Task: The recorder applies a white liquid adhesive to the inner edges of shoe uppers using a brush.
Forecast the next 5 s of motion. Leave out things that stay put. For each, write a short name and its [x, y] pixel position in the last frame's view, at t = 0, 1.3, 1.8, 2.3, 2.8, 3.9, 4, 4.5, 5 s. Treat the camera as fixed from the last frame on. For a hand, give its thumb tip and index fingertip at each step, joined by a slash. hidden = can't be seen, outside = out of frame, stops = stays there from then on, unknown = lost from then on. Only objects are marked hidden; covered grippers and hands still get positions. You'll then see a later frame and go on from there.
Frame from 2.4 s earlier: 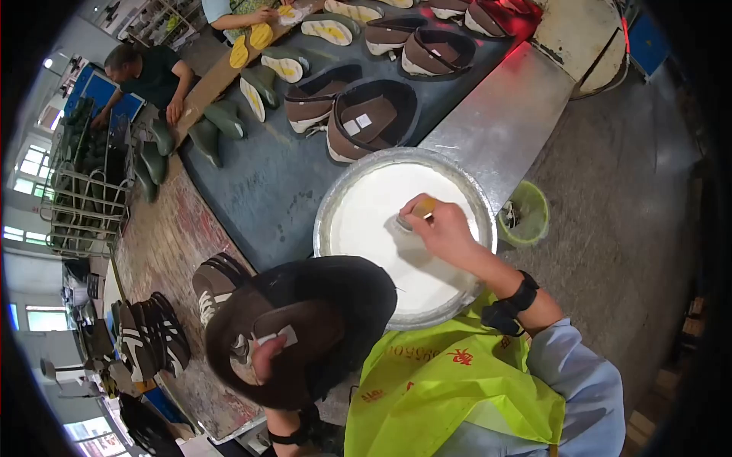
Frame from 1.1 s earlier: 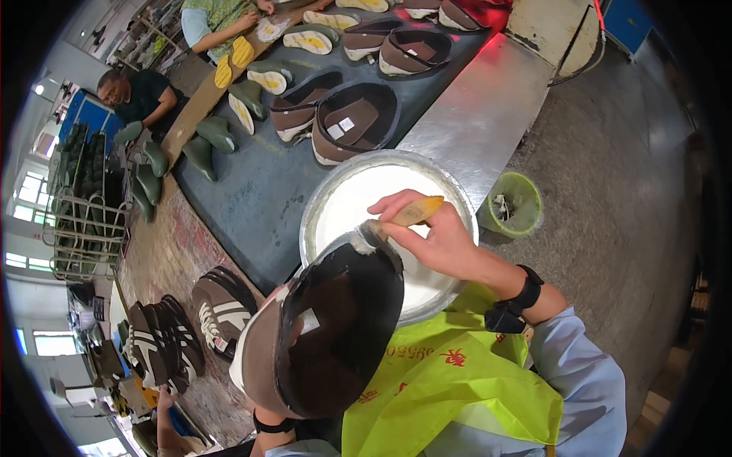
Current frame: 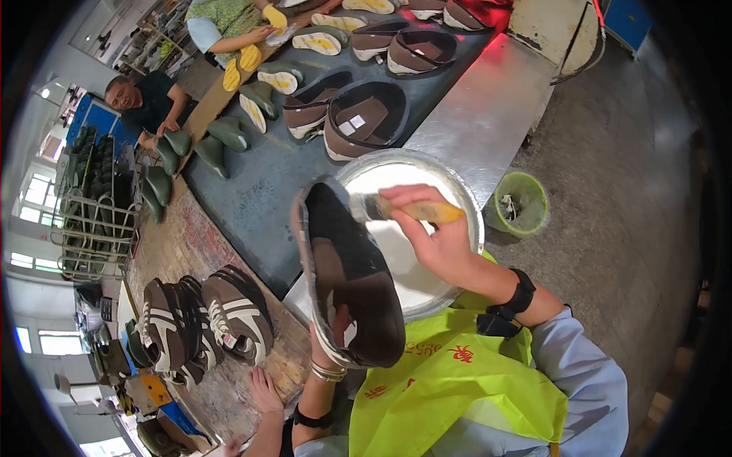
wooden-handled glue brush: [407, 209] [413, 244] [414, 254] [409, 251] [417, 258] [399, 271] [397, 283] [395, 289] [409, 264]
brown shoe upper with cream stripes: [347, 278] [322, 257] [320, 258] [312, 262] [317, 266] [319, 262] [312, 261] [288, 276] [297, 328]
left hand: [343, 308]/[342, 301] [326, 289]/[318, 274] [328, 287]/[320, 274] [321, 288]/[311, 276] [323, 293]/[317, 281] [326, 286]/[317, 276] [314, 283]/[312, 276] [289, 287]/[294, 272] [295, 287]/[298, 273]
right hand: [394, 215]/[394, 202] [405, 249]/[406, 240] [412, 258]/[406, 249] [407, 255]/[403, 245] [414, 262]/[407, 252] [395, 278]/[391, 273] [395, 289]/[391, 284] [395, 295]/[387, 294] [405, 265]/[398, 262]

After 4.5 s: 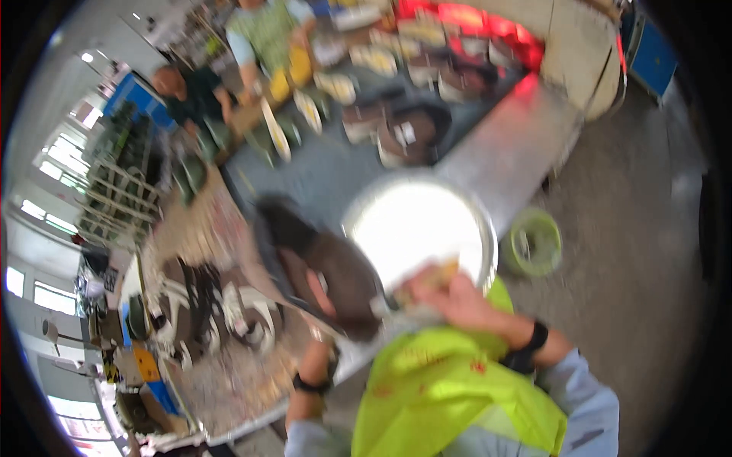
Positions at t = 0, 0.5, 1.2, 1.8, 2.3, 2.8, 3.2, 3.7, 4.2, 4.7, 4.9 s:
wooden-handled glue brush: [417, 288] [432, 268] [425, 292] [421, 286] [432, 219] [470, 204] [469, 204] [466, 227] [468, 243] [447, 234] [463, 226]
brown shoe upper with cream stripes: [318, 270] [334, 310] [296, 294] [310, 253] [279, 197] [308, 171] [305, 164] stops
left hand: [313, 285]/[320, 273] [320, 282]/[325, 272] [296, 289]/[293, 281] [312, 285]/[323, 284] [301, 247]/[307, 245] [321, 199]/[327, 197] [309, 209]/[314, 205] [315, 251]/[314, 249] [339, 284]/[327, 272] [339, 286]/[329, 277] [348, 276]/[338, 266]
right hand: [417, 291]/[409, 293] [429, 268]/[423, 266] [426, 292]/[413, 284] [419, 296]/[414, 285] [428, 223]/[426, 211] [471, 203]/[472, 198] [469, 202]/[469, 198] [465, 226]/[461, 219] [470, 238]/[463, 231] [452, 229]/[444, 225] [469, 224]/[458, 221]

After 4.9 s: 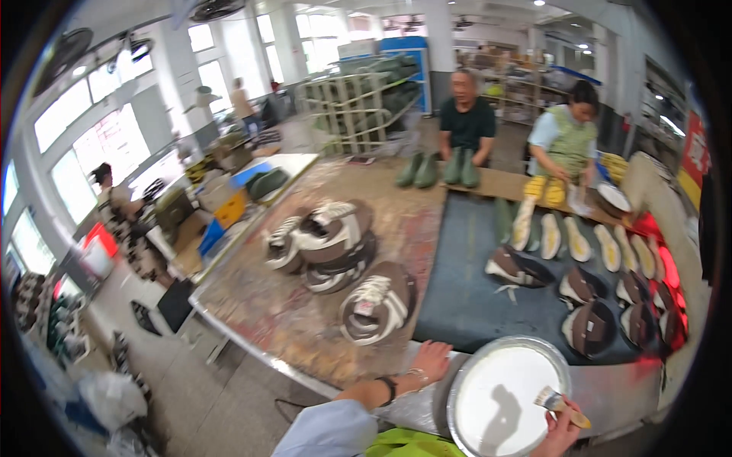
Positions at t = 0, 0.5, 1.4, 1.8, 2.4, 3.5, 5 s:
wooden-handled glue brush: [563, 407] [566, 411] [569, 427] [579, 423] [570, 418] [578, 427] [566, 433]
left hand: [447, 359]/[449, 346] [444, 362]/[446, 344] [424, 424]/[433, 402] [377, 442]/[396, 424] [452, 384]/[456, 360] [460, 351]/[462, 334] [438, 381]/[436, 360]
right hand: [568, 409]/[563, 401] [576, 409]/[576, 403] [578, 428]/[578, 421] [585, 423]/[585, 416] [579, 418]/[578, 412] [587, 425]/[585, 420] [573, 431]/[575, 426]

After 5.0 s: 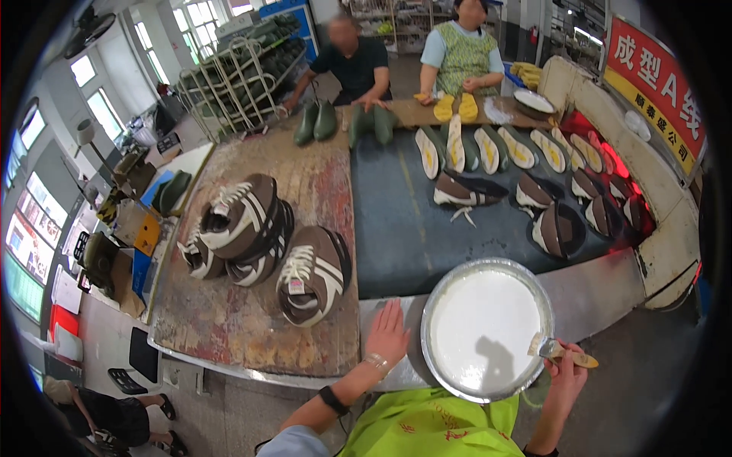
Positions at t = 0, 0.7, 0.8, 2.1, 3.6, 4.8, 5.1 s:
wooden-handled glue brush: [563, 353] [562, 336] [559, 336] [559, 344] [554, 351] [554, 327] [556, 326]
left hand: [407, 331]/[396, 310] [402, 281]/[402, 265] [400, 278]/[398, 262] [397, 278]/[397, 266] [394, 371]/[392, 346] [395, 288]/[393, 277] [390, 289]/[391, 279]
right hand: [571, 351]/[570, 344] [567, 332]/[566, 327] [567, 332]/[565, 327] [567, 341]/[565, 338] [559, 353]/[551, 351] [554, 325]/[553, 319] [556, 324]/[555, 319]

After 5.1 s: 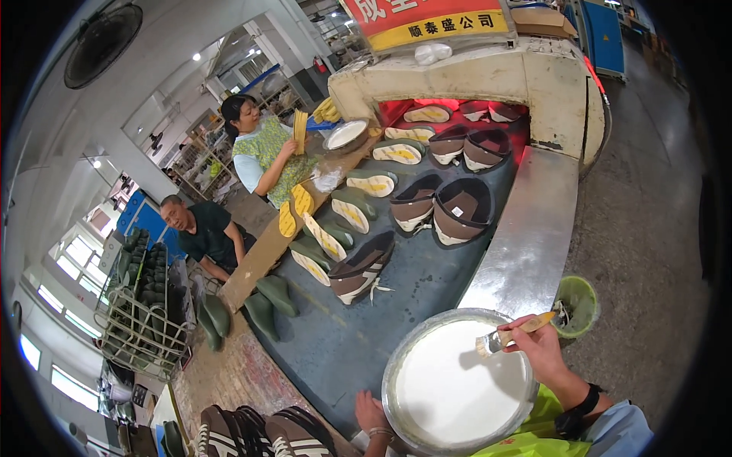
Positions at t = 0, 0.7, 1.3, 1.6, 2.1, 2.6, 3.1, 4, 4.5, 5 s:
wooden-handled glue brush: [516, 331] [527, 349] [537, 334] [523, 301] [497, 318] [498, 303] [502, 298] [502, 305] [513, 302] [502, 317]
right hand: [513, 330]/[510, 326] [527, 346]/[523, 341] [536, 328]/[529, 326] [528, 291]/[525, 290] [499, 305]/[495, 308] [498, 297]/[494, 300] [500, 297]/[499, 292] [500, 307]/[500, 302] [506, 305]/[507, 302] [499, 315]/[501, 312]

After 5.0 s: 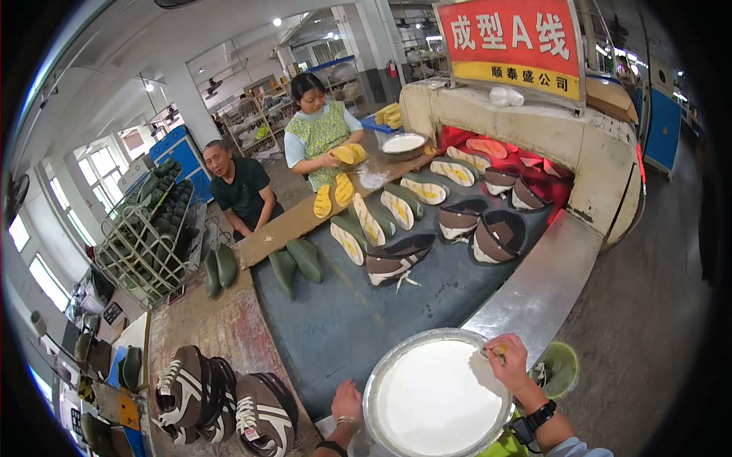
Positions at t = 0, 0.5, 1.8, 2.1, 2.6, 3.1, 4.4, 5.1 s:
wooden-handled glue brush: [493, 352] [489, 349] [491, 348] [491, 350] [496, 351] [495, 350] [491, 335] [471, 380]
left hand: [356, 391]/[354, 384] [360, 387]/[359, 383] [362, 390]/[358, 382] [362, 390]/[359, 383] [360, 391]/[357, 385] [361, 392]/[358, 385] [357, 407]/[352, 397] [236, 427]/[232, 404]
right hand: [490, 350]/[494, 347] [486, 352]/[493, 346] [488, 351]/[492, 348] [491, 352]/[494, 351] [493, 353]/[496, 351] [494, 351]/[497, 350] [488, 339]/[489, 335] [476, 375]/[474, 373]

